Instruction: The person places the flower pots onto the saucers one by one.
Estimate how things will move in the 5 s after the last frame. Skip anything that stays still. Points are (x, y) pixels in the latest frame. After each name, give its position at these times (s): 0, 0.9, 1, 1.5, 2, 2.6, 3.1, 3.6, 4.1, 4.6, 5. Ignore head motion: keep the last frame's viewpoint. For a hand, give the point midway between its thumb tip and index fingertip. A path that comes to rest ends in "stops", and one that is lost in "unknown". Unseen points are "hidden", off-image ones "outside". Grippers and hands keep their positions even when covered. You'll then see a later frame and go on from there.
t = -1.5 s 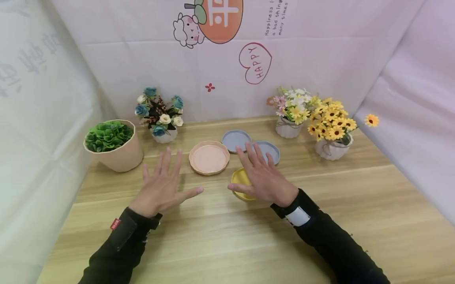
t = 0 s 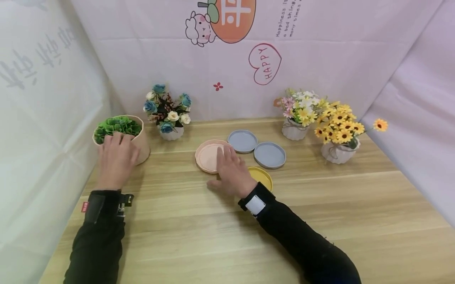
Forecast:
pink pot with green leafy plant: (122, 139) (122, 140) (123, 140) (123, 139) (123, 140) (122, 139) (124, 140) (131, 143) (140, 145) (153, 147) (163, 149)
pink saucer: (214, 156) (210, 159) (209, 160) (209, 166) (209, 173) (212, 180) (217, 185) stops
left hand: (138, 143) (139, 145) (139, 145) (139, 145) (139, 145) (139, 146) (139, 147) (146, 150) (156, 156) (166, 158) (175, 163)
right hand: (217, 165) (220, 160) (220, 161) (220, 168) (222, 177) (225, 180) (231, 185) stops

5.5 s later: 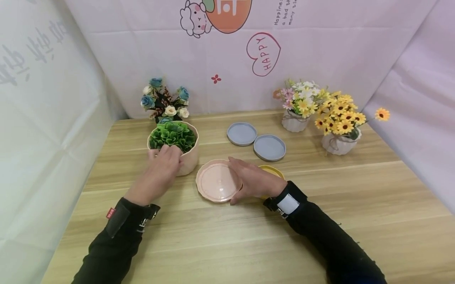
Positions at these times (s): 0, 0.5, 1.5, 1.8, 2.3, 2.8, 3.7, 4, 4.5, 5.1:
pink pot with green leafy plant: (174, 147) (177, 147) (211, 160) (217, 166) (219, 167) (217, 165) (215, 155) (212, 148) (208, 138) (207, 128)
pink saucer: (218, 181) (218, 180) (226, 191) (226, 191) (226, 191) (223, 196) (220, 186) (217, 178) (213, 166) (209, 153)
left hand: (185, 163) (187, 164) (215, 182) (219, 186) (217, 169) (214, 168) (210, 156) (208, 149) (204, 137) (202, 125)
right hand: (233, 179) (234, 179) (242, 166) (245, 163) (236, 167) (235, 166) (230, 155) (228, 149) (224, 141) (221, 128)

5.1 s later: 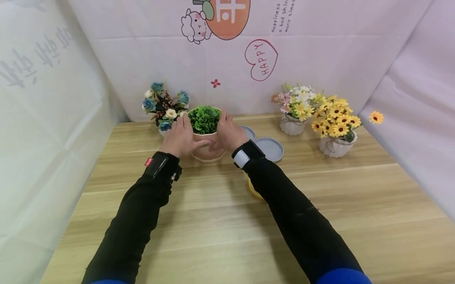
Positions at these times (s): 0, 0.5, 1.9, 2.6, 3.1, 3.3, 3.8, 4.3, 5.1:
pink pot with green leafy plant: (206, 130) (205, 125) (205, 119) stops
pink saucer: (208, 155) (207, 148) (207, 140) stops
yellow saucer: (255, 189) (255, 189) (255, 189) (265, 182) (241, 186) (229, 191) (220, 192) stops
white pot with blue and cream roses: (166, 110) (166, 110) (166, 110) (166, 110) (165, 111) (165, 111) (166, 110) (164, 112) (161, 118)
left hand: (202, 128) (202, 120) (165, 132) (158, 133) (173, 119) (174, 116) (173, 117) (171, 120) (171, 124)
right hand: (220, 130) (219, 126) (248, 128) (270, 186) (248, 195) (236, 200) (226, 203) stops

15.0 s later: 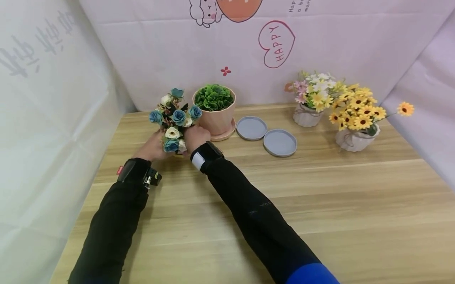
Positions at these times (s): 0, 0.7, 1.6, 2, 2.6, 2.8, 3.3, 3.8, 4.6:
blue-gray saucer: (252, 128) (252, 128) (252, 128) (252, 128) (252, 130) (252, 130) (253, 130) (254, 131) (254, 138)
right hand: (192, 149) (190, 145) (291, 135) (318, 118) (322, 104) (314, 101) (311, 104) (311, 105) (310, 109)

